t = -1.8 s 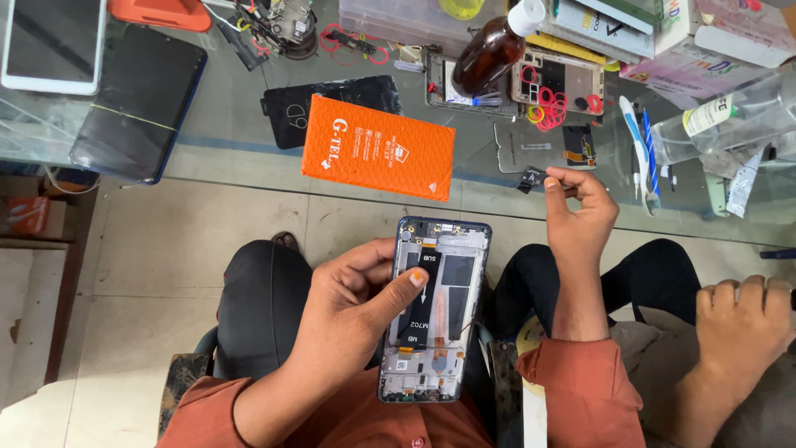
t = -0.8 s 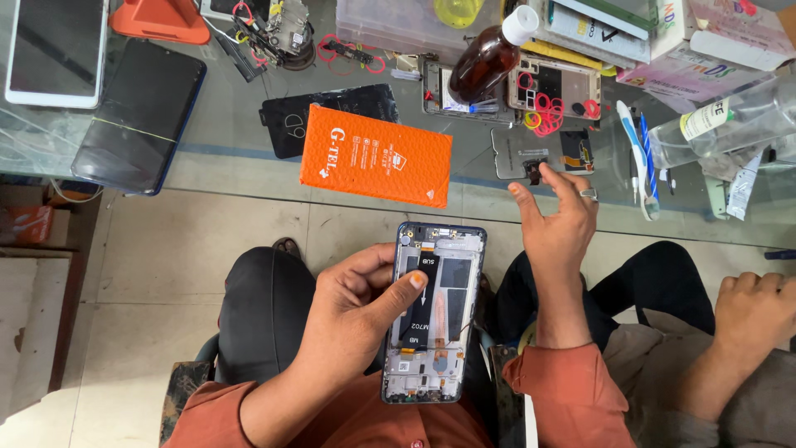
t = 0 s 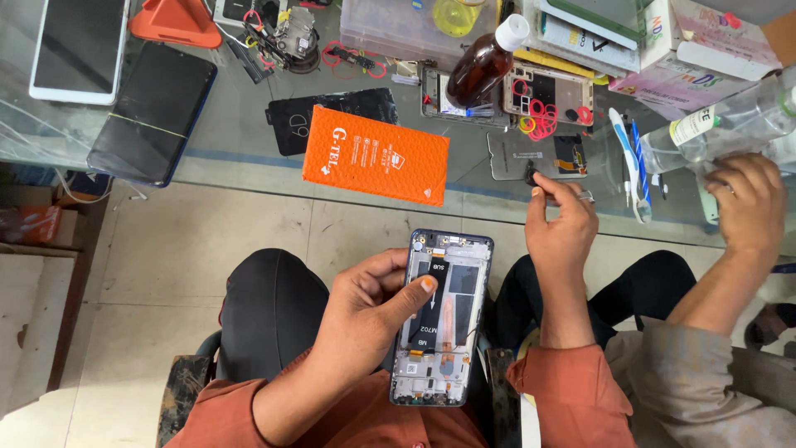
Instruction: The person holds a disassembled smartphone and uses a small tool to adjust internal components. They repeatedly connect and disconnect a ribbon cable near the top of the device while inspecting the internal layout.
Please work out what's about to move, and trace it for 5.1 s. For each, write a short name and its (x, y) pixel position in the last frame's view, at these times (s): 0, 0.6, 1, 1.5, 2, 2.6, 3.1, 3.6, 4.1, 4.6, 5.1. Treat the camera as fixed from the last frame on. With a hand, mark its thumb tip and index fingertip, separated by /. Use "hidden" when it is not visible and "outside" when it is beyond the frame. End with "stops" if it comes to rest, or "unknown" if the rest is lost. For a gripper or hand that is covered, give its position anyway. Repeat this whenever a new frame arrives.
disassembled smartphone frame: (440, 319) (438, 319) (440, 321) (440, 320) (428, 313) (413, 316) (422, 319) (439, 333) (446, 345) (450, 355) (450, 357)
small black phone component: (531, 173) (536, 182) (534, 179) (550, 183) (566, 279) (484, 305) (487, 303) (523, 298) (505, 289) (511, 300) (509, 301)
left hand: (429, 281)/(440, 261) (426, 284)/(436, 264) (428, 286)/(439, 265) (427, 286)/(438, 265) (414, 279)/(424, 255) (398, 281)/(407, 260) (406, 284)/(414, 262) (426, 302)/(440, 276) (431, 316)/(448, 280) (434, 330)/(454, 290) (440, 340)/(456, 294)
right hand: (535, 192)/(537, 177) (537, 200)/(554, 175) (520, 186)/(543, 176) (556, 191)/(550, 176) (599, 306)/(544, 275) (491, 323)/(483, 278) (489, 322)/(488, 277) (513, 318)/(529, 274) (489, 312)/(511, 260) (498, 319)/(518, 271) (498, 319)/(517, 273)

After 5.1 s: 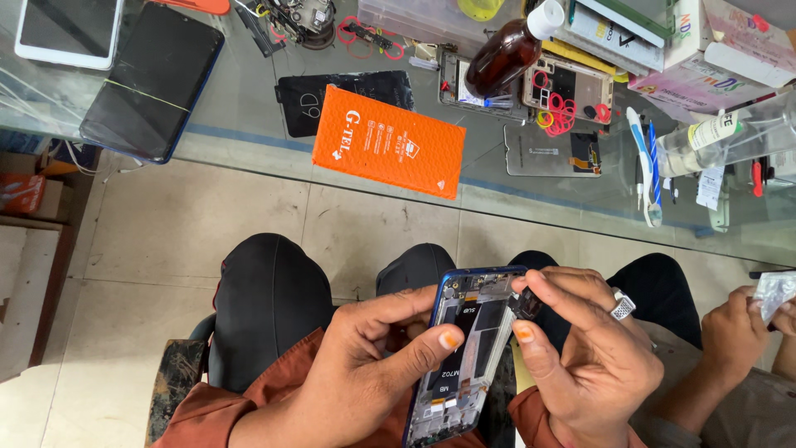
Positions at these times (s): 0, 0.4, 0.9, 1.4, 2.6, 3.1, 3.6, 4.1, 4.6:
small black phone component: (526, 302) (534, 305) (523, 300) (500, 294) (491, 297) (489, 296) (487, 294) (486, 292) (492, 288)
right hand: (513, 320)/(538, 274) (521, 324)/(552, 277) (511, 315)/(538, 269) (494, 307)/(512, 266) (492, 311)/(507, 274) (487, 313)/(500, 270) (493, 309)/(497, 275) (495, 309)/(496, 279) (492, 309)/(488, 280)

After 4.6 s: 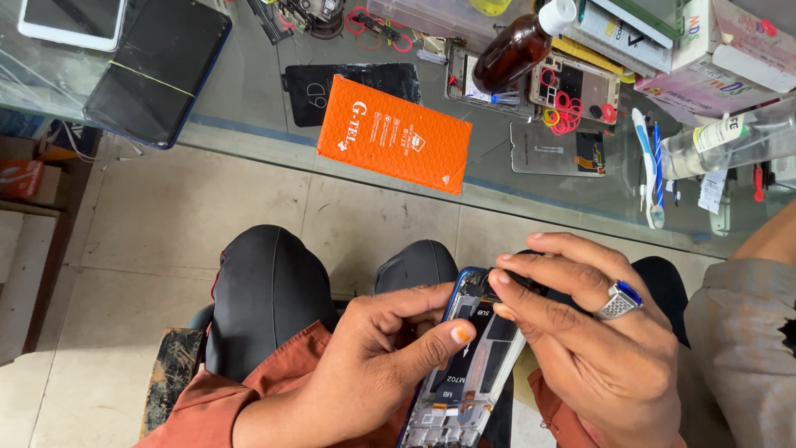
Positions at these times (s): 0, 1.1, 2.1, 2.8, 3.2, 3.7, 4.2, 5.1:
right hand: (499, 304)/(497, 273) (499, 315)/(507, 267) (516, 289)/(515, 273) (513, 280)/(511, 265) (524, 283)/(518, 263) (528, 283)/(521, 262) (528, 290)/(519, 270) (516, 289)/(512, 269)

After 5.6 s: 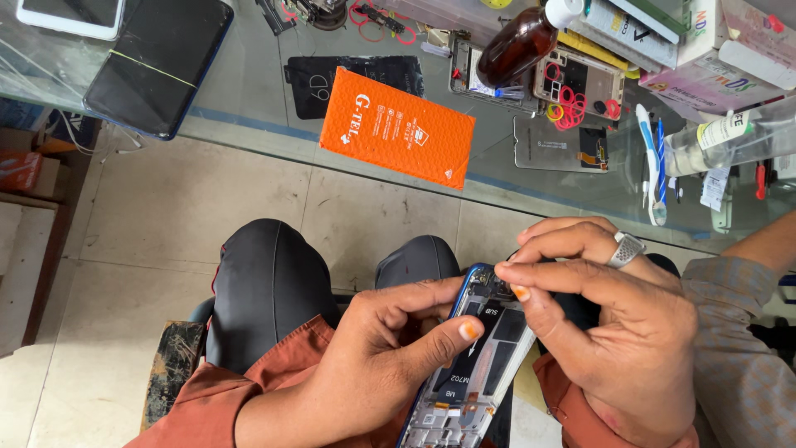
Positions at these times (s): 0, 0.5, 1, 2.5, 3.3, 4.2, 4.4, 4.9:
small black phone component: (500, 286) (503, 289) (504, 289) (508, 290) (518, 302) (503, 296) (508, 288) (555, 270)
left hand: (474, 330)/(496, 285) (475, 334)/(495, 286) (476, 331)/(494, 285) (471, 334)/(492, 291) (474, 340)/(492, 295) (472, 331)/(491, 288) (472, 327)/(490, 283) (463, 318)/(480, 278)
right hand: (516, 284)/(511, 265) (524, 291)/(521, 271) (523, 292)/(518, 270) (515, 294)/(526, 264) (514, 314)/(537, 330) (519, 294)/(494, 258) (533, 289)/(520, 265) (566, 278)/(567, 262)

